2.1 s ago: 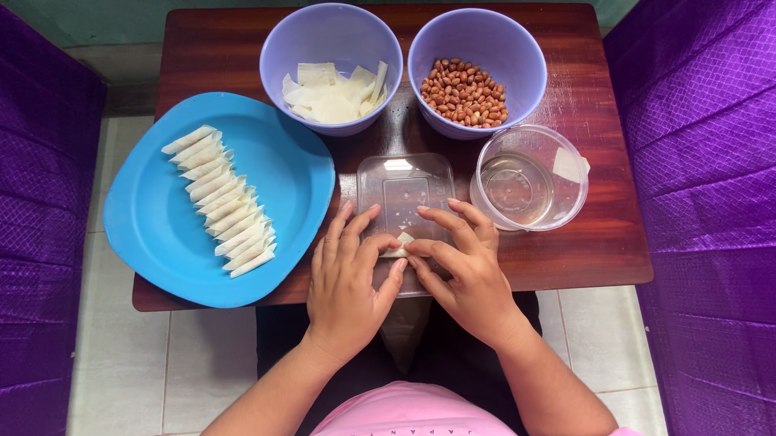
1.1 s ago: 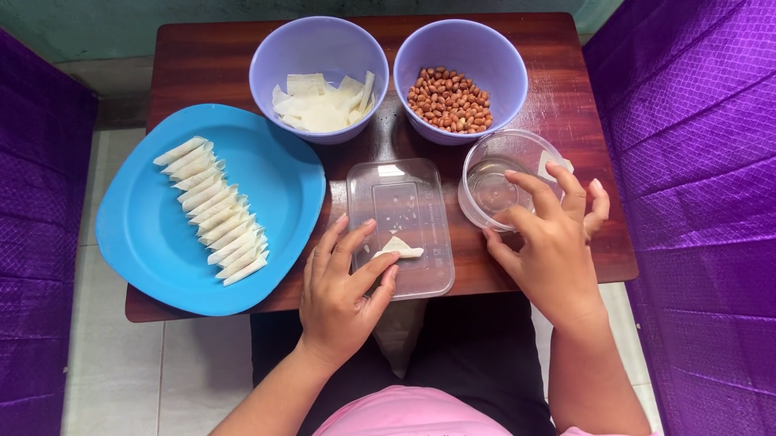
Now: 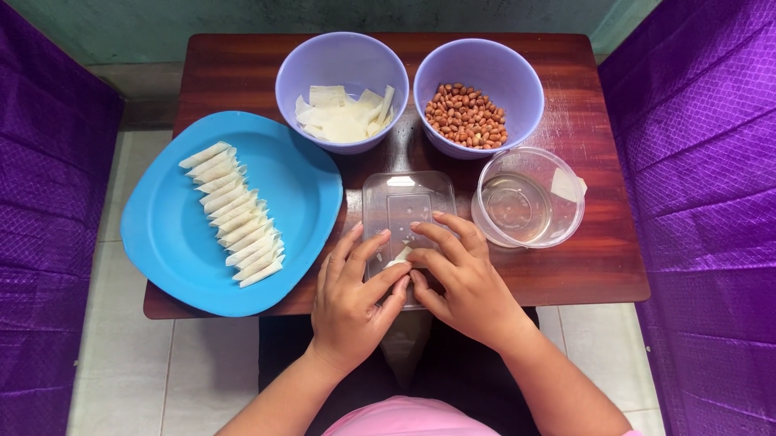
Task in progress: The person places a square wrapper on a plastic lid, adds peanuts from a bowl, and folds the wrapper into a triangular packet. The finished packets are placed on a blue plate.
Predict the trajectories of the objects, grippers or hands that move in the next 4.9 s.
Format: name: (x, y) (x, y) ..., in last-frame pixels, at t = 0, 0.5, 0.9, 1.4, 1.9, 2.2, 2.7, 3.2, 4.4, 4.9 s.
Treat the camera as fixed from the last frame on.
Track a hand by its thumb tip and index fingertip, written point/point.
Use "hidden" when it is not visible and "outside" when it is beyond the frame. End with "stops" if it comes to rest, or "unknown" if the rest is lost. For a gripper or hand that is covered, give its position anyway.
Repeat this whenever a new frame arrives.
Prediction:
left hand: (401, 274)/(406, 265) (401, 276)/(408, 267) (401, 276)/(408, 265) (402, 275)/(407, 264) (401, 276)/(407, 262) (401, 271)/(403, 257) (403, 262)/(400, 249) (403, 260)/(400, 252) (404, 259)/(398, 250) (407, 264)/(404, 256)
right hand: (417, 270)/(410, 259) (416, 271)/(410, 260) (415, 271)/(407, 251) (417, 268)/(415, 261) (414, 269)/(413, 262) (413, 266)/(413, 257) (413, 261)/(412, 256) (413, 259)/(411, 250) (413, 255)/(414, 249) (416, 263)/(408, 255)

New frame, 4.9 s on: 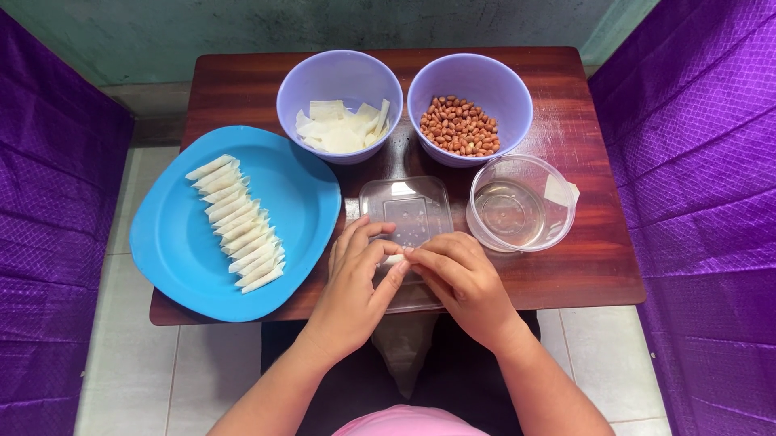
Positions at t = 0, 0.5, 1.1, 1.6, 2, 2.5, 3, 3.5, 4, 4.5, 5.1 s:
rolled white wrapper packet: (399, 257) (407, 256) (403, 260) (406, 261) (404, 264) (368, 279) (243, 260) (226, 236) (240, 233) (240, 233) hidden
left hand: (406, 266)/(403, 259) (407, 266)/(412, 251) (407, 267)/(410, 245) (407, 267)/(410, 242) (402, 271)/(406, 248) (369, 289)/(370, 264) (249, 260)/(247, 239) (227, 239)/(228, 223) (236, 236)/(239, 227) (236, 235)/(238, 230) (281, 185)/(283, 179)
right hand: (414, 265)/(406, 256) (418, 266)/(410, 253) (416, 269)/(411, 262) (415, 266)/(410, 259) (412, 271)/(410, 262) (375, 283)/(371, 278) (255, 257)/(254, 255) (232, 233)/(236, 229) (240, 233)/(244, 227) (242, 230)/(244, 224) (319, 146)/(315, 142)

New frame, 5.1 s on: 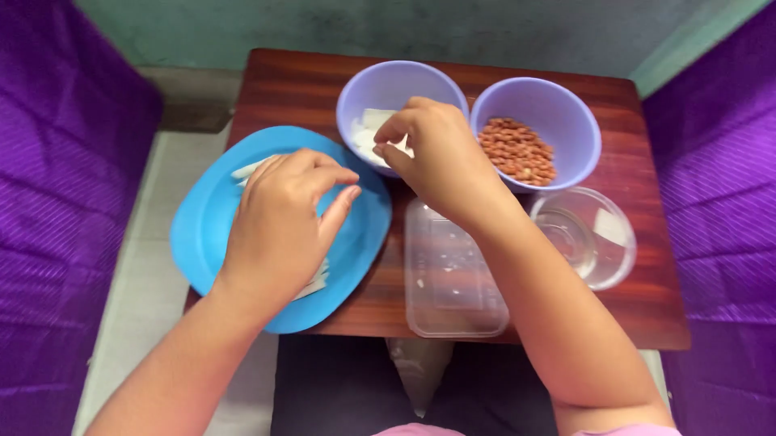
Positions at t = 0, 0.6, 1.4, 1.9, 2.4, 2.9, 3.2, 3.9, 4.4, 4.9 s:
square white wrapper: hidden (396, 139) (401, 130) (400, 131) (400, 131) (398, 122) (398, 119) (405, 99) (439, 158) (457, 274)
left hand: (349, 192)/(353, 186) (403, 151)/(407, 142) (390, 155)/(387, 148) (400, 145)/(401, 145) (402, 136)/(403, 140) (397, 122)/(397, 124) (393, 116)/(396, 112) (402, 96)/(409, 88) (447, 169)/(446, 160) (460, 303)/(463, 293)
right hand: (387, 153)/(382, 148) (416, 155)/(423, 145) (422, 145)/(422, 142) (418, 145)/(417, 150) (416, 132)/(416, 145) (409, 124)/(412, 134) (414, 121)/(415, 123) (423, 107)/(428, 102) (464, 163)/(469, 159) (494, 291)/(485, 291)

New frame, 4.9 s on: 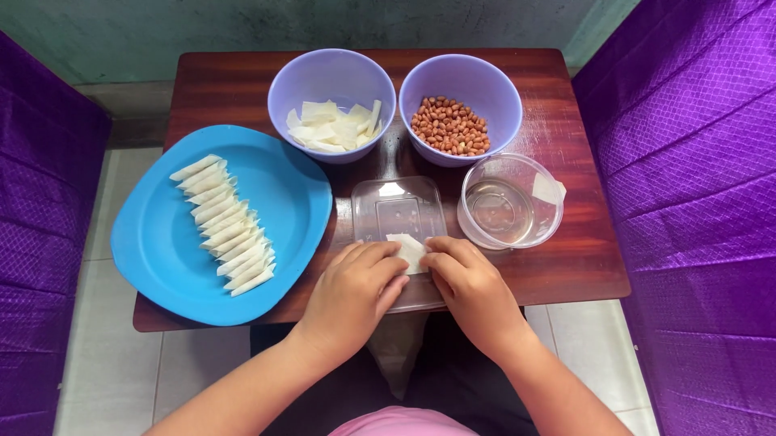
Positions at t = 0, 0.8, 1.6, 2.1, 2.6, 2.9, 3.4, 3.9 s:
left hand: (403, 278)/(406, 268) (405, 269)/(398, 237) (401, 270)/(401, 252) (406, 281)/(404, 258) (405, 96)/(416, 104) (406, 113)/(416, 111) (416, 123)/(420, 122) (397, 97)/(414, 111)
right hand: (435, 263)/(425, 264) (429, 254)/(413, 239) (412, 271)/(402, 258) (415, 277)/(411, 262) (471, 105)/(457, 104) (443, 121)/(440, 120) (443, 135)/(438, 122) (481, 107)/(459, 98)

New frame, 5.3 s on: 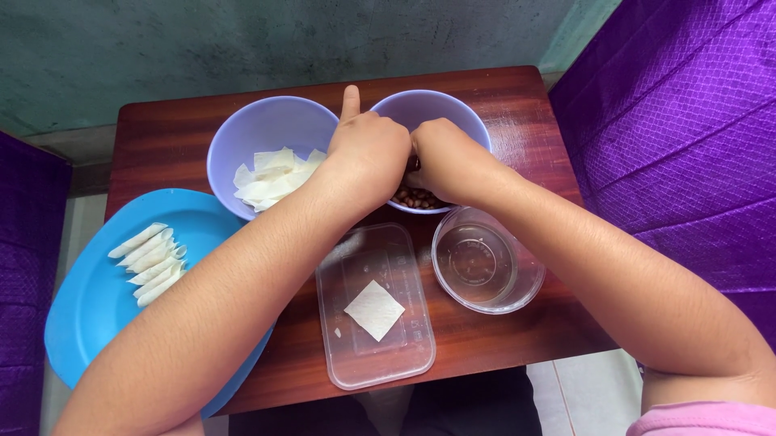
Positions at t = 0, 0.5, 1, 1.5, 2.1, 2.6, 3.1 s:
pinch of peanuts: hidden (416, 164) (399, 239) (377, 338) (373, 348) hidden hidden
left hand: (373, 162)/(384, 161) (385, 170)/(388, 170) (418, 283)/(407, 261) (366, 355)/(360, 320) (364, 348)/(366, 328) (375, 346)/(370, 328) (368, 338)/(370, 325)
right hand: (397, 179)/(417, 175) (409, 178)/(412, 176) (423, 255)/(425, 240) (377, 341)/(378, 331) (378, 345)/(374, 333) (381, 339)/(377, 336) (383, 344)/(377, 340)

